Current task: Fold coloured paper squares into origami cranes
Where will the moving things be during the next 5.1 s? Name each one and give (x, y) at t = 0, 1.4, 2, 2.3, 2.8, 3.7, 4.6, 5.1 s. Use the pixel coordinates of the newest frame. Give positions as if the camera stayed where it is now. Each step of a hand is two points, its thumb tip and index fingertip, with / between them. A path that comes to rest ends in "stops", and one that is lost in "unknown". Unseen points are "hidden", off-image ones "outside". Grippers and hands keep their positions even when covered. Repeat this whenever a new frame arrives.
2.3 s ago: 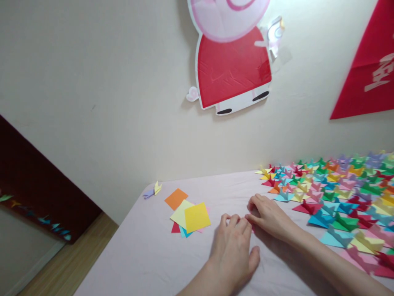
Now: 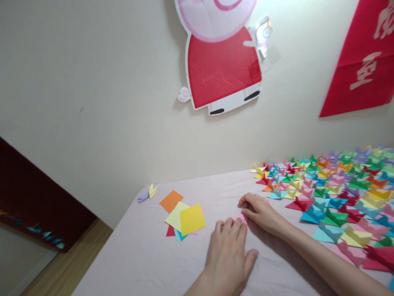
pink origami paper: (242, 220) (242, 222) (236, 231) (239, 231) (238, 231) stops
left hand: (260, 251)/(248, 224) (238, 239)/(241, 234) (225, 226)/(234, 226) (247, 256)/(245, 238) (245, 259)/(245, 243) (250, 263)/(244, 237) (243, 257)/(234, 237) (241, 258)/(232, 234)
right hand: (247, 210)/(241, 208) (253, 216)/(241, 217) (250, 238)/(244, 234) (252, 239)/(245, 238) (258, 235)/(247, 240) (250, 230)/(249, 246) (254, 233)/(251, 250) (255, 233)/(254, 250)

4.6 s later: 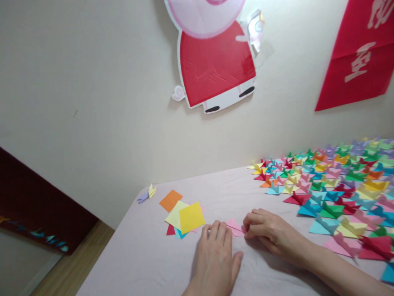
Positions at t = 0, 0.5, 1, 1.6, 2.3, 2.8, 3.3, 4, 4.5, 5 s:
left hand: (241, 253)/(232, 233) (240, 254)/(230, 231) (241, 253)/(236, 242) (230, 242)/(235, 238) (229, 235)/(227, 216) (224, 234)/(228, 216) (228, 237)/(238, 230) (233, 233)/(239, 236) (235, 223)/(233, 228) (232, 221)/(232, 226)
right hand: (251, 228)/(249, 245) (252, 229)/(252, 245) (255, 228)/(253, 242) (253, 228)/(254, 246) (241, 224)/(235, 226) (235, 215)/(228, 208) (243, 231)/(239, 234) (247, 228)/(243, 234) (245, 224)/(243, 230) (240, 221)/(239, 224)

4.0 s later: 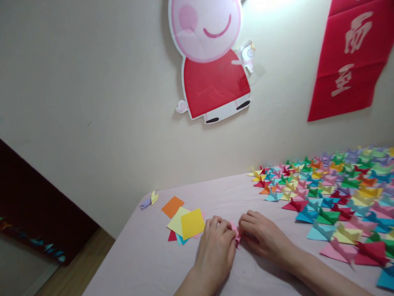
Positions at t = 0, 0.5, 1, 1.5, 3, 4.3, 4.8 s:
left hand: (233, 239)/(239, 242) (235, 229)/(234, 234) (233, 228)/(233, 233) (230, 224)/(232, 231) (232, 221)/(234, 230) (233, 225)/(232, 232) (234, 226)/(232, 232)
right hand: (247, 235)/(243, 241) (245, 230)/(243, 236) (241, 227)/(240, 230) (237, 227)/(239, 230) (238, 228)/(239, 230) (238, 229)/(239, 230) (243, 236)/(239, 231)

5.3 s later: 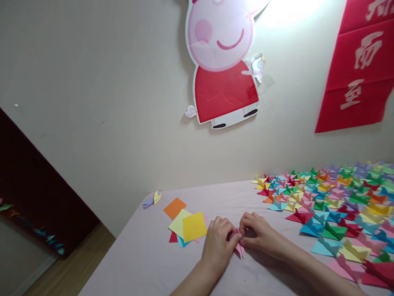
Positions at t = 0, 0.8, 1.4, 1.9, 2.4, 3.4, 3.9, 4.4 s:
left hand: (237, 232)/(235, 239) (233, 241)/(232, 237) (234, 250)/(235, 241) (235, 248)/(236, 238) (242, 268)/(243, 248) (243, 269)/(246, 254) (240, 266)/(246, 251) (238, 267)/(246, 249)
right hand: (242, 240)/(243, 237) (236, 232)/(239, 237) (239, 239)/(233, 241) (239, 240)/(239, 245) (243, 241)/(240, 241) (246, 239)/(238, 239) (241, 225)/(246, 235) (242, 225)/(248, 236)

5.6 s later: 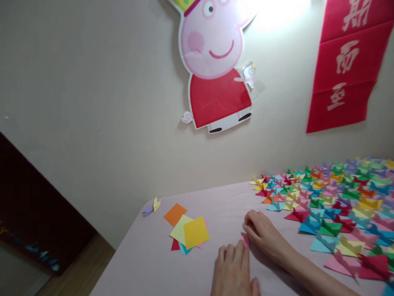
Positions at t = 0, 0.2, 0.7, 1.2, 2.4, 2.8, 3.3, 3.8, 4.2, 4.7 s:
pink origami paper: (245, 241) (245, 243) (245, 240) (241, 245) (242, 242) (241, 248) (245, 245) (244, 240) (244, 245) (244, 241)
left hand: (258, 277)/(246, 247) (263, 278)/(245, 245) (265, 279)/(246, 247) (258, 284)/(243, 256) (260, 280)/(245, 257) (267, 285)/(244, 253) (260, 274)/(240, 257) (251, 268)/(243, 258) (247, 271)/(241, 262) (244, 250)/(237, 236)
right hand: (246, 226)/(246, 229) (246, 233)/(245, 230) (246, 224)/(243, 227) (246, 228)/(242, 226) (244, 226)/(240, 224) (243, 234)/(235, 224) (251, 224)/(243, 221) (242, 237)/(240, 218) (250, 232)/(243, 217) (254, 228)/(243, 218)

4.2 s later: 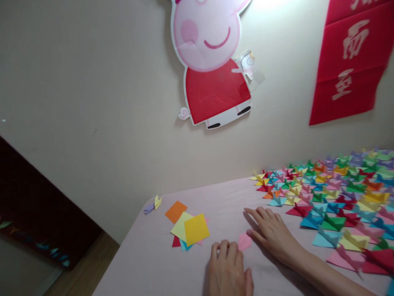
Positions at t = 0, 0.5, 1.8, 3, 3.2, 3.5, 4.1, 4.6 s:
pink origami paper: (244, 241) (244, 238) (241, 237) (240, 220) (237, 217) (235, 219) (238, 223) (238, 222)
left hand: (248, 266)/(242, 258) (244, 246)/(238, 233) (242, 238)/(244, 237) (233, 223)/(235, 227) (232, 221)/(234, 224) (239, 223)/(239, 225) (240, 223)/(240, 231) (241, 222)/(240, 230)
right hand: (251, 228)/(244, 213) (255, 224)/(243, 214) (254, 235)/(247, 235) (242, 222)/(244, 226) (239, 218)/(240, 224) (239, 217)/(240, 223) stops

